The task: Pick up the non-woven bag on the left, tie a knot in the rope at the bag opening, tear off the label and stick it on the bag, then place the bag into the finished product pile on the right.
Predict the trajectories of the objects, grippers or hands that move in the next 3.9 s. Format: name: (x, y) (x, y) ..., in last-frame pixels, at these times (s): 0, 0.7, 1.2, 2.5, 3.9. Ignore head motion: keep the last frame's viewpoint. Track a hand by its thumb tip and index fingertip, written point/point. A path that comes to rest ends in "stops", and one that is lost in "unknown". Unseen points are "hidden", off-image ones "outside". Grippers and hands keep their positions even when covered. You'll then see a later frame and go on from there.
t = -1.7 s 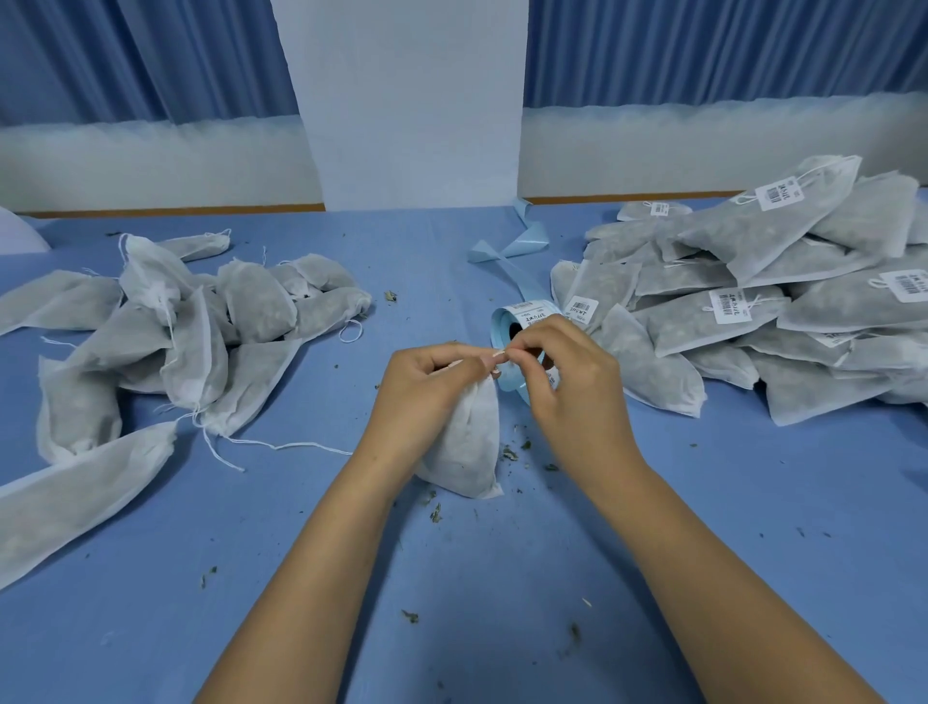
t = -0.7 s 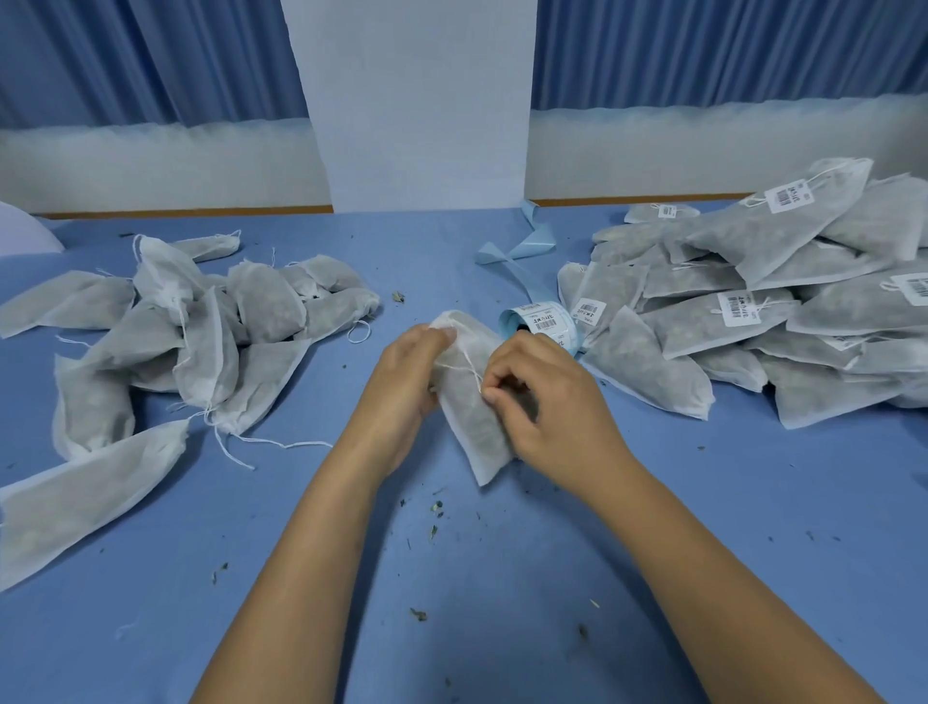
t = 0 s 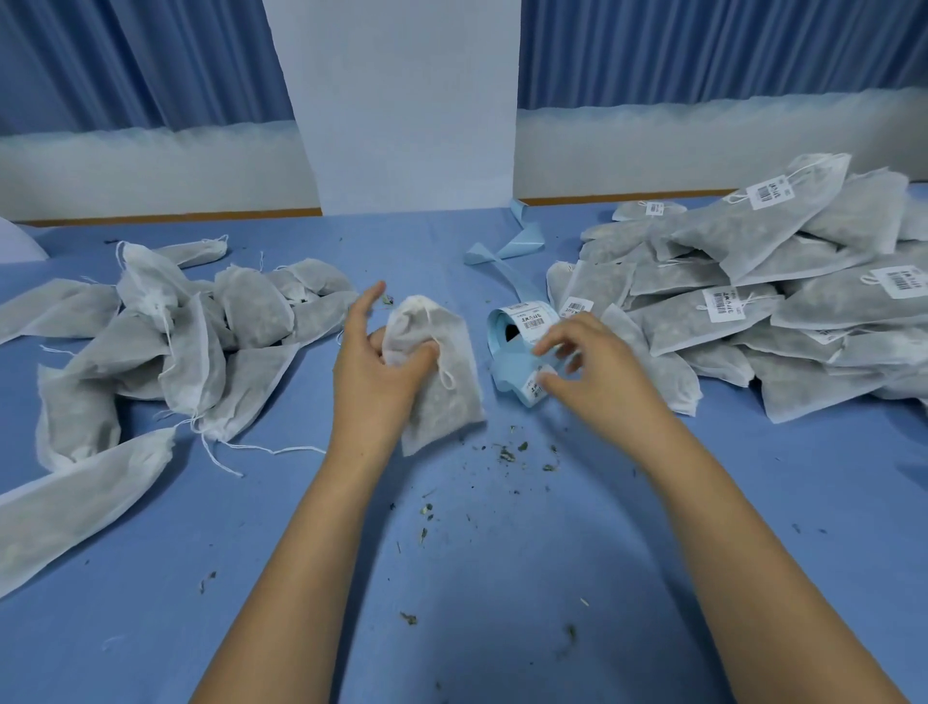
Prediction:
white non-woven drawstring bag: (434, 375) (491, 348) (497, 355) (424, 367) (472, 394)
white barcode label: (538, 385) (519, 373) (517, 379) (420, 319) (520, 326)
left hand: (425, 347)/(388, 284) (505, 384)/(506, 356) (512, 389)/(508, 362) (398, 317)/(415, 365) (492, 374)/(497, 304)
right hand: (533, 376)/(529, 356) (524, 381)/(526, 373) (529, 384)/(539, 366) (533, 348)/(547, 361) (490, 362)/(524, 330)

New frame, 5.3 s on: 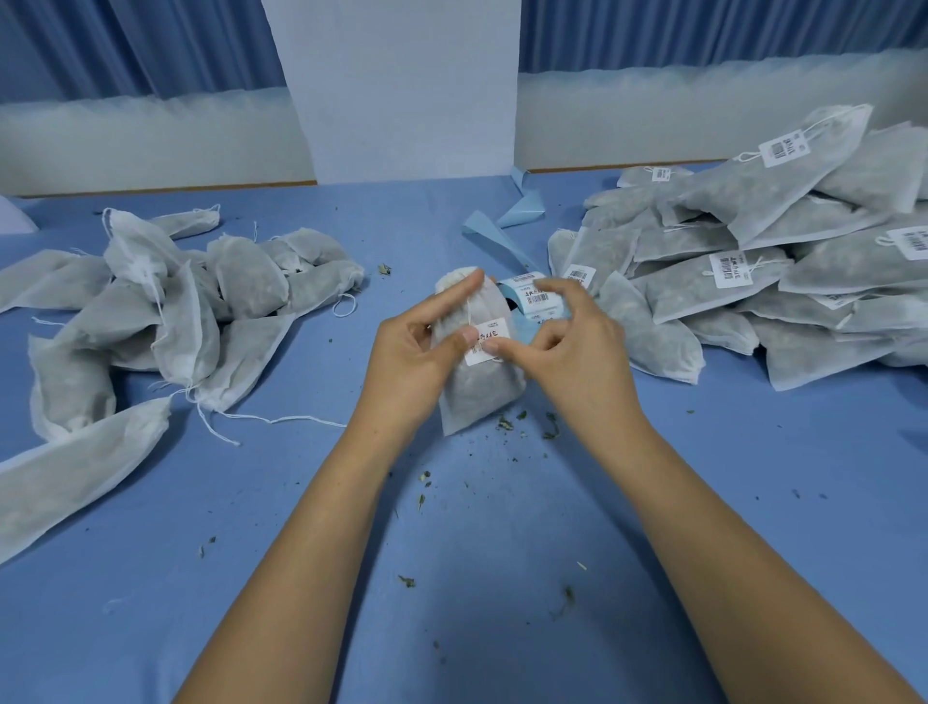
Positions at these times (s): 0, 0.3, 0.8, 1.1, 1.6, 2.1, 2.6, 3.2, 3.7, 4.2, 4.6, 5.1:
white non-woven drawstring bag: (477, 356) (510, 343) (707, 349) (798, 345) outside outside hidden hidden hidden hidden hidden hidden
white non-woven drawstring bag: (187, 328) (187, 328) (187, 328) (187, 328) (187, 328) (187, 328) (184, 332) (374, 277) (397, 350) (435, 375) (429, 366) (431, 363)
white barcode label: (486, 340) (517, 317) (767, 326) (893, 324) hidden hidden hidden hidden hidden hidden hidden hidden
left hand: (475, 335)/(482, 275) (527, 328)/(510, 241) (760, 337)/(767, 275) (893, 323)/(862, 239) outside/(887, 203) (537, 295)/(578, 302) (227, 376)/(211, 366) (389, 285)/(410, 282) (380, 325)/(329, 316) (451, 314)/(460, 332) (445, 334)/(464, 313) (454, 317)/(463, 318)
right hand: (485, 334)/(521, 296) (529, 312)/(537, 319) (770, 336)/(762, 340) (893, 380)/(854, 375) (896, 260)/(900, 255) (535, 324)/(509, 314) (378, 388)/(368, 387) (404, 344)/(413, 352) (456, 336)/(450, 354) (522, 288)/(515, 304) (466, 326)/(464, 334) (468, 324)/(465, 335)

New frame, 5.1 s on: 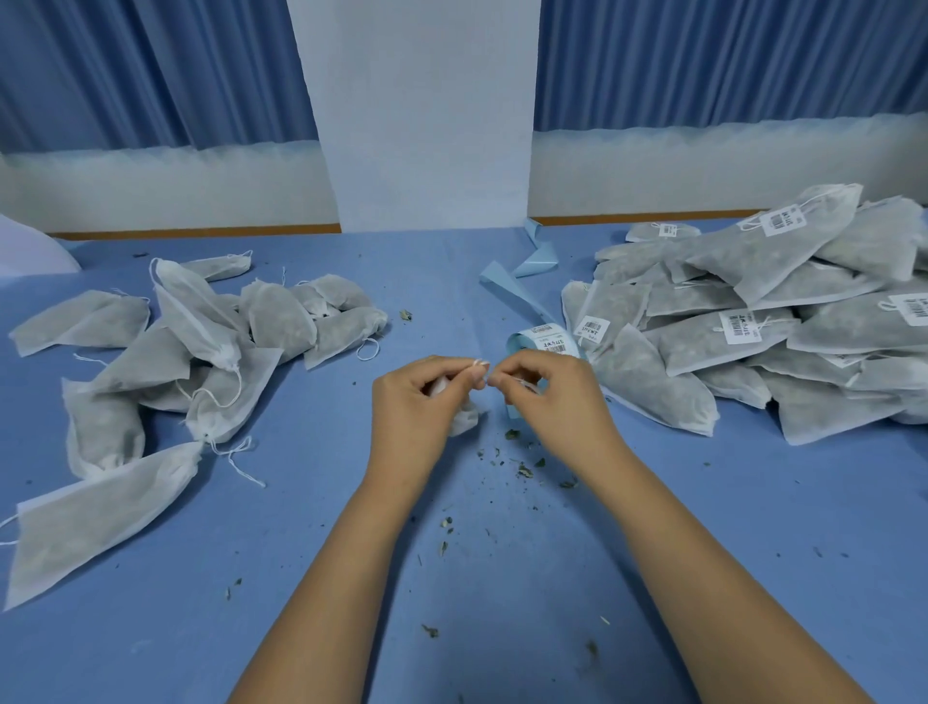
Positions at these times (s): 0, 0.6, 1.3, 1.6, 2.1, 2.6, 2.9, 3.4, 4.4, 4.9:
white non-woven drawstring bag: (457, 411) (459, 412) (464, 414) (467, 428) (468, 427) (450, 430) (446, 437) (448, 381) (455, 342) (473, 364)
label roll with blue backing: (545, 343) (545, 343) (545, 343) (545, 343) (545, 343) (545, 343) (545, 343) (545, 343) (511, 393) (505, 398)
left hand: (479, 368)/(489, 370) (471, 370)/(481, 366) (481, 368)/(487, 377) (484, 376)/(497, 389) (477, 369)/(479, 396) (481, 390)/(479, 390) (443, 367)/(435, 394) (466, 366)/(433, 306) (471, 372)/(481, 354) (494, 387)/(497, 379)
right hand: (491, 374)/(489, 385) (490, 380)/(485, 392) (492, 371)/(490, 378) (499, 377)/(501, 381) (482, 368)/(497, 373) (564, 334)/(554, 339) (536, 325)/(529, 334) (460, 402)/(460, 401) (515, 368)/(518, 376) (505, 392)/(510, 383)

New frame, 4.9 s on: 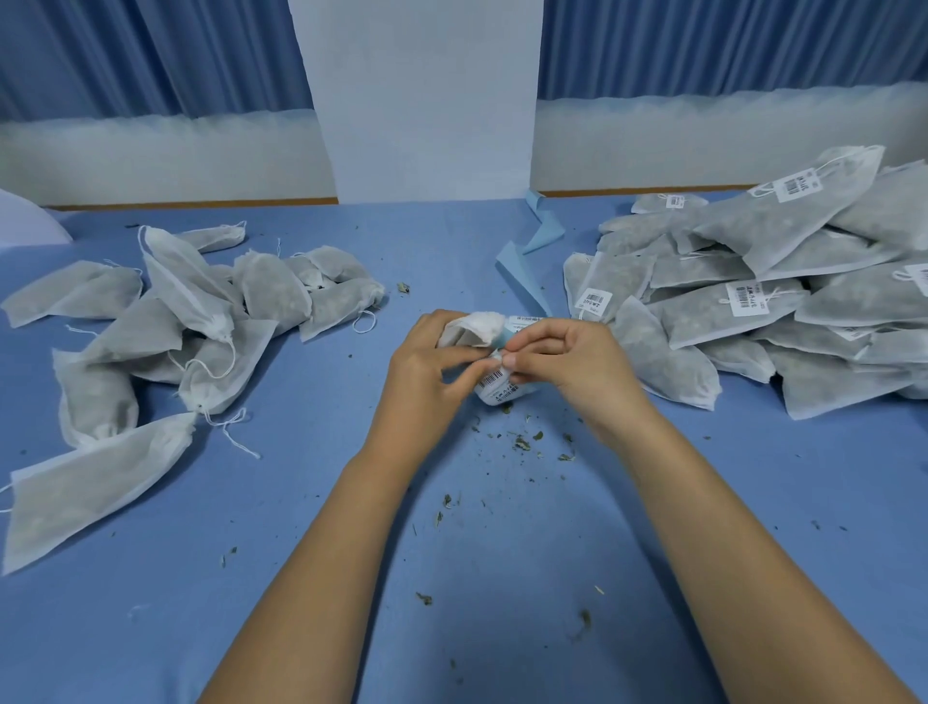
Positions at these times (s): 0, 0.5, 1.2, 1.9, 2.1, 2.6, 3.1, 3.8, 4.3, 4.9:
white non-woven drawstring bag: (470, 334) (376, 323) (443, 314) (466, 352) (467, 352) (483, 353) (678, 334) outside (770, 527) (770, 527)
label roll with blue backing: (503, 370) (514, 346) stops
white barcode label: (496, 363) (393, 301) (500, 340) (476, 342) (483, 345) (480, 333) (663, 299) hidden hidden hidden
left hand: (492, 358)/(495, 350) (368, 301)/(382, 304) (475, 337)/(473, 318) (475, 361)/(484, 297) (488, 363)/(487, 295) (484, 330)/(482, 278) (649, 290)/(666, 249) (823, 235)/(761, 209) (560, 330)/(589, 322) (278, 393)/(253, 352)
right hand: (503, 363)/(508, 353) (523, 349)/(518, 342) (519, 339)/(514, 356) (483, 338)/(490, 352) (484, 343)/(498, 353) (491, 334)/(503, 329) (667, 314)/(652, 318) (891, 218)/(870, 224) (548, 364)/(521, 348) (374, 411)/(365, 411)

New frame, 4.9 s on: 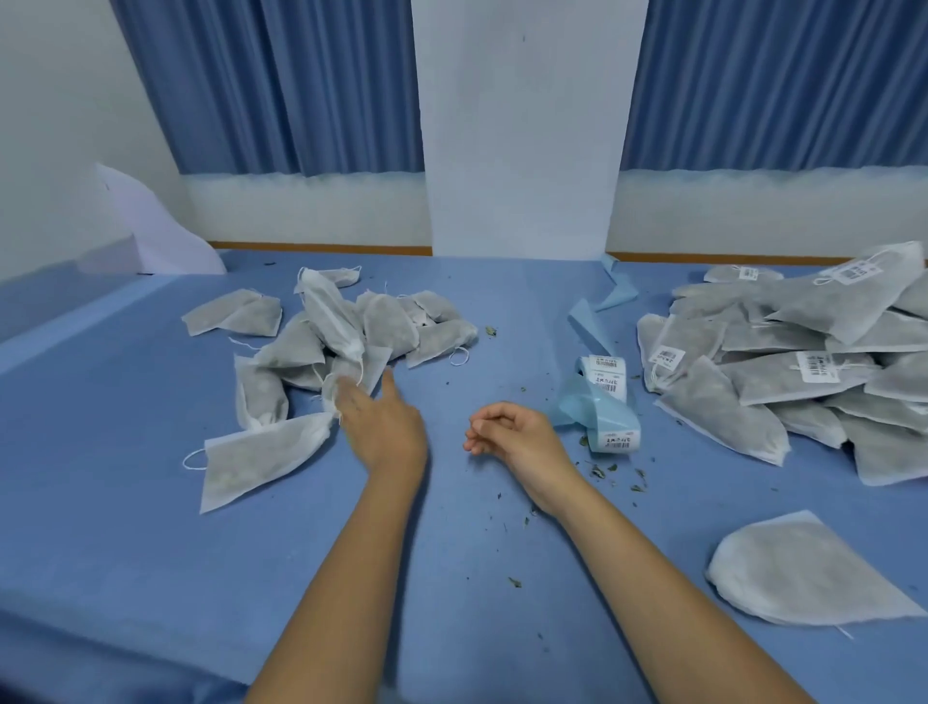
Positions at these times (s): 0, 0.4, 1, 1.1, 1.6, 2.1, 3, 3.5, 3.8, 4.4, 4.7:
white non-woven drawstring bag: (357, 373) (431, 357) (526, 409) (518, 410) (506, 425) (508, 425) (540, 431) (523, 426) (527, 428) stops
left hand: (394, 406)/(378, 371) (431, 389)/(407, 354) (542, 390)/(530, 413) (537, 389)/(520, 414) (527, 403)/(532, 410) (540, 412)/(540, 420) (582, 433)/(585, 436) (528, 375)/(537, 378) (538, 394)/(550, 406) (541, 386)/(550, 391) (546, 393)/(553, 402)
right hand: (477, 427)/(471, 425) (469, 430)/(467, 421) (539, 415)/(528, 424) (545, 411)/(534, 423) (599, 387)/(599, 397) (621, 374)/(616, 383) (608, 371)/(605, 376) (565, 412)/(566, 424) (601, 379)/(595, 390) (565, 413)/(566, 422) (552, 391)/(560, 409)

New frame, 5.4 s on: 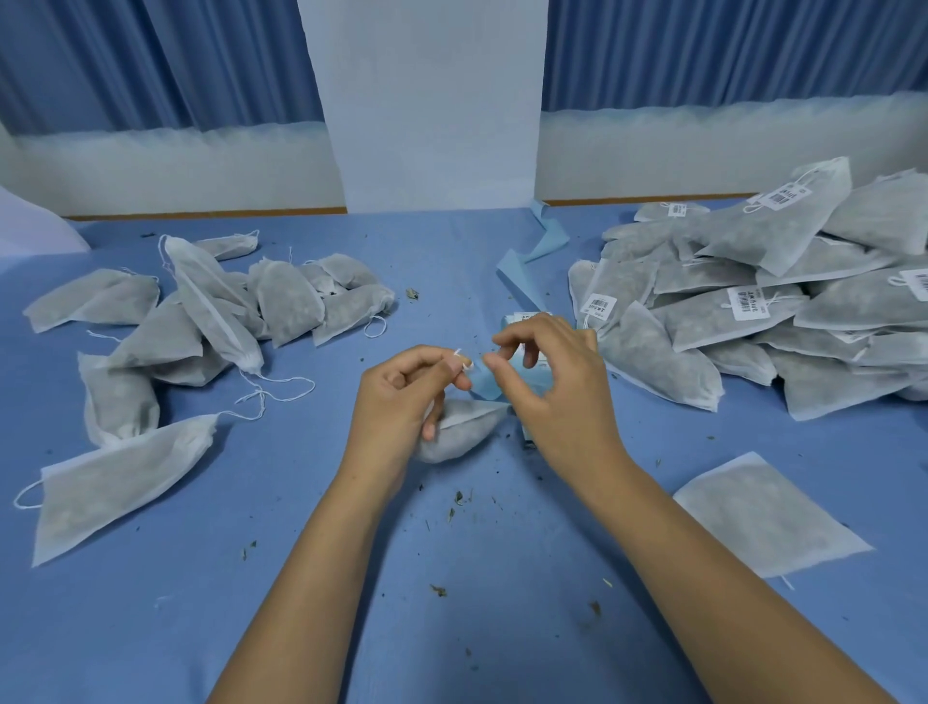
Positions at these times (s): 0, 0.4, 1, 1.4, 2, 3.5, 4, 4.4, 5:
white non-woven drawstring bag: (460, 428) (463, 426) (449, 409) (413, 395) (409, 354) (483, 329) (416, 312) (453, 321) (462, 344)
white barcode label: hidden hidden hidden hidden hidden (519, 358) (459, 331) (504, 347) (528, 339)
left hand: (455, 354)/(468, 371) (473, 364)/(486, 378) (464, 390)/(461, 380) (370, 316)/(371, 329) (425, 342)/(332, 277) (503, 358)/(504, 351) (442, 327)/(451, 327) (482, 336)/(486, 333) (476, 337)/(483, 306)
right hand: (485, 353)/(494, 350) (497, 354)/(495, 365) (588, 302)/(575, 308) (450, 402)/(445, 406) (470, 393)/(481, 358) (522, 372)/(541, 337) (531, 371)/(546, 353) (523, 325)/(507, 371) (535, 326)/(542, 347)

